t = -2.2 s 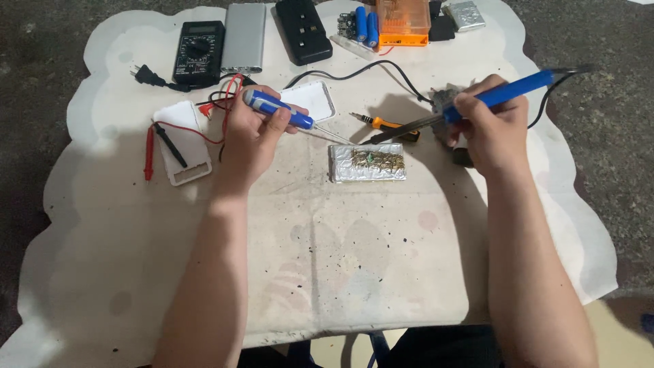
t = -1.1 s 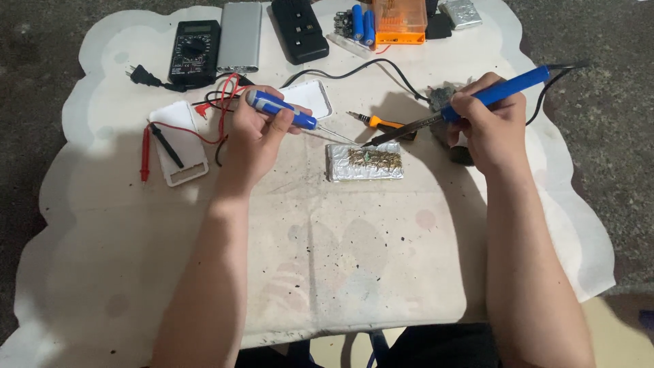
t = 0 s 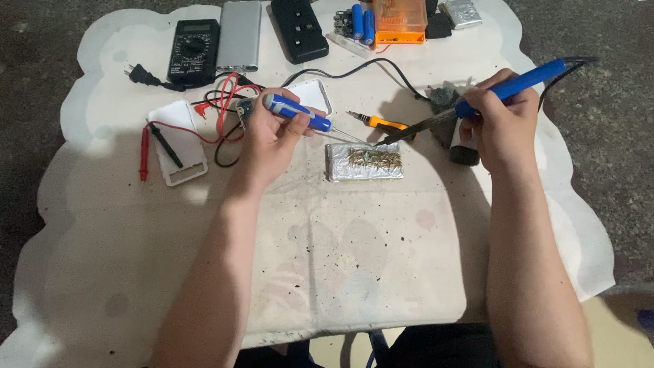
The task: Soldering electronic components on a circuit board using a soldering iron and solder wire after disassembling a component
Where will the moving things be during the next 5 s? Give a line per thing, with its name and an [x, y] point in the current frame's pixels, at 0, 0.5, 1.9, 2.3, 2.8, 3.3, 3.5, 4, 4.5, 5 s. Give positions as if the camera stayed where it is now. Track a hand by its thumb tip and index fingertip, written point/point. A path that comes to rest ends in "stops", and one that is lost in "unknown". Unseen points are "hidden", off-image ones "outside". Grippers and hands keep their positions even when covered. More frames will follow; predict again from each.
blue and grey screwdriver: [313, 121] [312, 120] [327, 121] [327, 122] [328, 121] [334, 125] stops
blue soldering iron: [466, 107] [470, 107] [479, 105] [481, 104] [480, 105] [480, 105] [491, 104] stops
left hand: [304, 113]/[295, 102] [304, 114]/[296, 103] [318, 115]/[311, 104] [319, 115]/[312, 104] [320, 116]/[311, 104] [326, 120]/[319, 107] stops
right hand: [469, 93]/[484, 99] [473, 93]/[488, 104] [484, 91]/[493, 100] [485, 91]/[495, 102] [484, 92]/[494, 99] [485, 91]/[495, 100] [497, 89]/[506, 102] [491, 91]/[502, 96] stops

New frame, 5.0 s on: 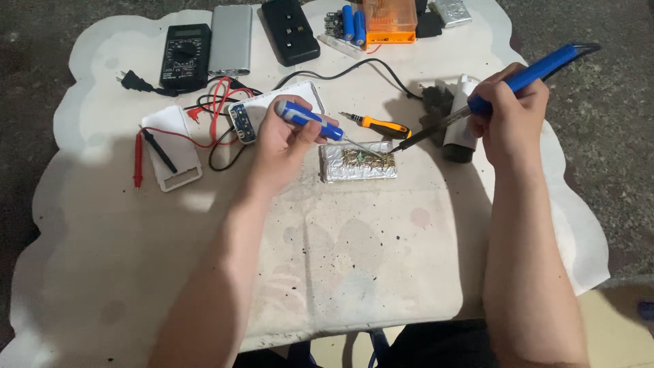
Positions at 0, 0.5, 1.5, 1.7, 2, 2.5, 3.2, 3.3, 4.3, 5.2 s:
blue soldering iron: [479, 102] [481, 102] [476, 105] [476, 105] [476, 106] [474, 109] [474, 109] [474, 109] [472, 110] [459, 114]
right hand: [481, 89]/[493, 98] [482, 88]/[497, 98] [477, 90]/[490, 100] [478, 91]/[489, 101] [480, 93]/[492, 102] [476, 97]/[489, 105] [477, 97]/[488, 105] [477, 97]/[487, 105] [472, 97]/[481, 105] [458, 98]/[470, 107]

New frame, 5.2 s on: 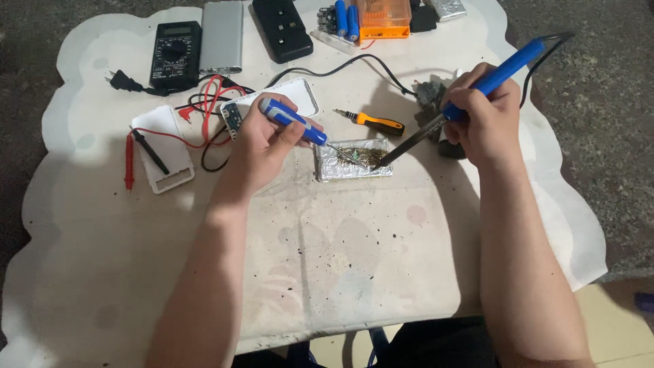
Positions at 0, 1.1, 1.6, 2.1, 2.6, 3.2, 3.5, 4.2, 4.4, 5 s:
blue and grey screwdriver: [309, 132] [308, 132] [308, 131] [308, 131] [291, 127] stops
blue soldering iron: [454, 109] [451, 109] [451, 110] [448, 109] [448, 110] [439, 113] stops
left hand: [298, 124]/[292, 113] [300, 123]/[292, 114] [298, 123]/[291, 112] [298, 124]/[292, 113] [282, 118]/[275, 108] [288, 122]/[280, 111] stops
right hand: [452, 93]/[465, 102] [449, 92]/[460, 102] [449, 93]/[462, 102] [448, 94]/[459, 104] [448, 95]/[457, 101] [439, 94]/[448, 104] [437, 94]/[449, 104] stops

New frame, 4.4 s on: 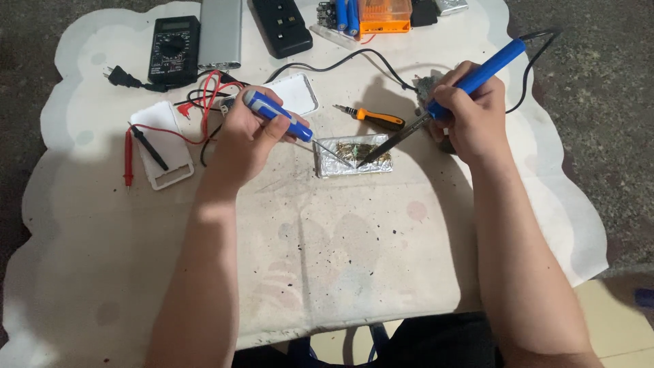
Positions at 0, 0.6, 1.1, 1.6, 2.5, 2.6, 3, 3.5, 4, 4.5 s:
blue and grey screwdriver: [294, 127] [293, 127] [294, 126] [277, 123] [277, 125] [278, 126] [277, 126] [265, 123] stops
blue soldering iron: [436, 108] [435, 110] [436, 107] [437, 108] [423, 112] [424, 113] [422, 113] [423, 112] [423, 108] [411, 116]
left hand: [287, 118]/[278, 106] [286, 118]/[277, 105] [286, 117]/[278, 106] [267, 112]/[260, 103] [269, 114]/[261, 103] [270, 114]/[260, 102] [269, 112]/[260, 102] [254, 111]/[246, 99] stops
right hand: [437, 90]/[448, 100] [434, 91]/[447, 98] [436, 90]/[450, 100] [437, 90]/[449, 99] [419, 95]/[427, 102] [420, 97]/[427, 103] [420, 97]/[427, 103] [421, 97]/[429, 103] [426, 92]/[427, 95] [410, 102]/[411, 101]

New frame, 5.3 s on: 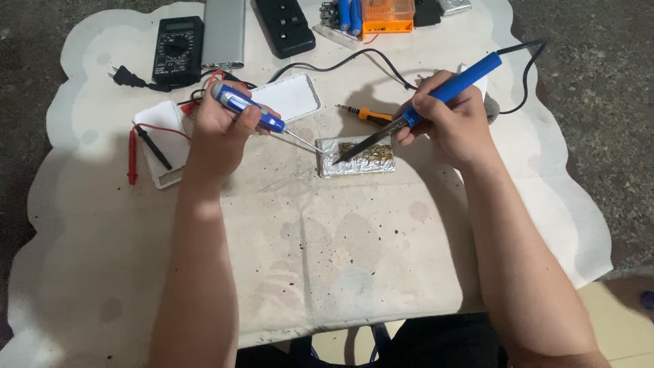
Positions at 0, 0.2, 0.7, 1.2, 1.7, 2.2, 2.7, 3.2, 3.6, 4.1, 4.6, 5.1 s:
blue and grey screwdriver: [265, 120] [265, 120] [259, 116] [264, 116] [269, 116] [274, 113] [282, 117] [286, 115] [285, 115] [285, 116] [289, 114] [297, 115]
blue soldering iron: [414, 114] [416, 113] [415, 111] [422, 107] [422, 106] [431, 102] [443, 98] [441, 100] [441, 100] [439, 101] [451, 97] [456, 96]
left hand: [254, 108]/[245, 97] [253, 107]/[244, 97] [245, 103]/[238, 92] [255, 104]/[245, 94] [260, 103]/[251, 94] [263, 101]/[254, 93] [273, 106]/[265, 97] [278, 105]/[269, 95] [277, 105]/[270, 97] [278, 104]/[268, 95] [280, 104]/[270, 94] [289, 106]/[280, 95]
right hand: [413, 102]/[415, 101] [416, 98]/[418, 98] [416, 98]/[418, 98] [426, 93]/[426, 91] [423, 91]/[427, 91] [435, 87]/[435, 89] [446, 81]/[450, 86] [444, 83]/[448, 88] [444, 83]/[448, 87] [442, 88]/[445, 86] [454, 80]/[457, 84] [458, 81]/[460, 84]

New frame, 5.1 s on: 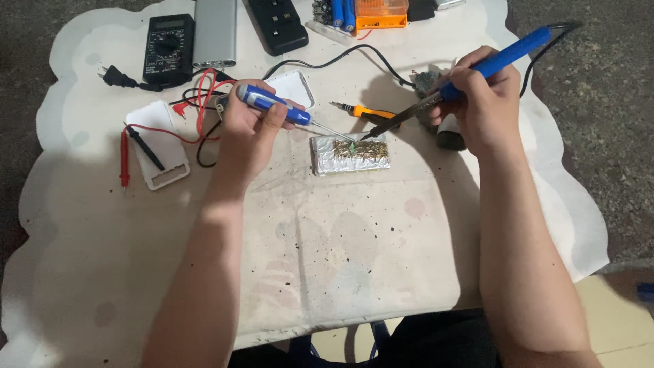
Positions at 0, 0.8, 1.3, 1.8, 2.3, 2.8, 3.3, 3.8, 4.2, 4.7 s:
blue and grey screwdriver: [290, 113] [295, 114] [299, 114] [303, 115] [305, 116] [306, 117] stops
blue soldering iron: [451, 91] [453, 91] [457, 89] [461, 89] [460, 90] [461, 92] [459, 92] [462, 90] stops
left hand: [281, 105]/[273, 94] [285, 106]/[276, 95] [289, 106]/[280, 93] [294, 109]/[283, 94] [294, 110]/[286, 97] [296, 111]/[288, 98] [296, 111]/[288, 98] [297, 111]/[288, 98] [301, 112]/[292, 99] [301, 113]/[292, 102]
right hand: [452, 76]/[454, 79] [457, 75]/[459, 79] [460, 75]/[463, 80] [464, 76]/[468, 81] [463, 76]/[465, 81] [465, 78]/[468, 83] [461, 78]/[464, 83] [464, 79]/[466, 83] stops

